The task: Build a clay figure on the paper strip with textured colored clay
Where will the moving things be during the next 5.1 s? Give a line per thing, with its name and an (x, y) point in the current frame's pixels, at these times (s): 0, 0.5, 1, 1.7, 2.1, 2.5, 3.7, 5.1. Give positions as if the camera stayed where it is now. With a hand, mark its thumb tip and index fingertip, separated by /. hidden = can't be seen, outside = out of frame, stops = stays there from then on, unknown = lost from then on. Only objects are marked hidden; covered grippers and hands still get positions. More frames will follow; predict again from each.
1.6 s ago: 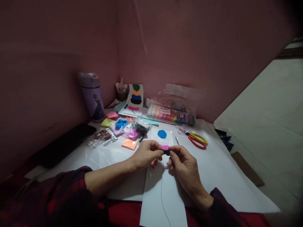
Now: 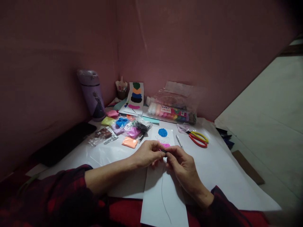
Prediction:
right hand: (167, 153)/(164, 152) (167, 153)/(164, 152) (167, 153)/(164, 152) (166, 153)/(163, 152) (166, 153)/(163, 152) (167, 152)/(166, 150) (169, 148)/(170, 149) (167, 152)/(165, 150)

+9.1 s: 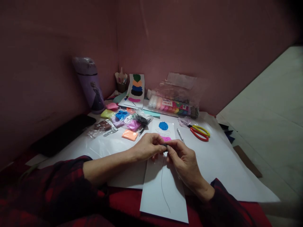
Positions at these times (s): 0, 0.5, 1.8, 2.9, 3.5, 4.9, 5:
left hand: (168, 149)/(164, 147) (168, 149)/(164, 146) (166, 150)/(163, 147) (168, 143)/(164, 143) (166, 140)/(162, 139) (168, 143)/(165, 141) (168, 143)/(165, 142)

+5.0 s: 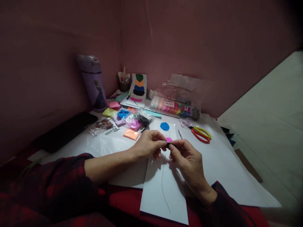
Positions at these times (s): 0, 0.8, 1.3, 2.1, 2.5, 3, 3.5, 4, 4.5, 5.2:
right hand: (170, 145)/(170, 145) (169, 146)/(167, 144) (170, 146)/(169, 140) (167, 148)/(166, 142) (168, 148)/(167, 143) (168, 148)/(168, 144) (166, 149)/(167, 145) stops

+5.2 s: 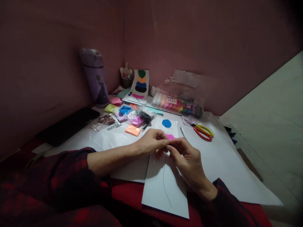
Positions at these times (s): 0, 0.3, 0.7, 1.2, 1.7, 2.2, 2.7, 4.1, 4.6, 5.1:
left hand: (176, 143)/(168, 143) (177, 142)/(168, 143) (177, 142)/(168, 143) (178, 142)/(168, 143) (176, 141)/(169, 141) (171, 141)/(169, 141) (168, 137)/(167, 137) (177, 140)/(169, 142) (170, 132)/(165, 134) (178, 140)/(173, 140)
right hand: (168, 146)/(168, 145) (168, 146)/(167, 144) (168, 147)/(167, 145) (168, 147)/(167, 146) (169, 145)/(168, 143) (169, 145)/(169, 145) (174, 140)/(176, 142) (170, 144)/(170, 143) (175, 139)/(177, 140) (169, 146)/(169, 142)

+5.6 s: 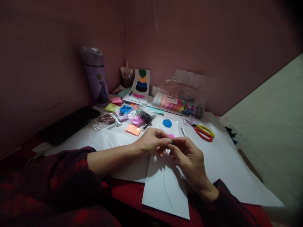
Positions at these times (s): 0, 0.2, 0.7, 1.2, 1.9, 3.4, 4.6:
left hand: (179, 140)/(171, 143) (180, 140)/(173, 144) (175, 140)/(171, 141) (172, 134)/(170, 134) (179, 139)/(171, 144) (176, 141)/(171, 138) (178, 140)/(171, 142)
right hand: (169, 145)/(170, 142) (169, 144)/(170, 143) (173, 143)/(173, 143) (177, 138)/(179, 139) (169, 145)/(171, 142) (177, 137)/(177, 139) (172, 142)/(171, 141)

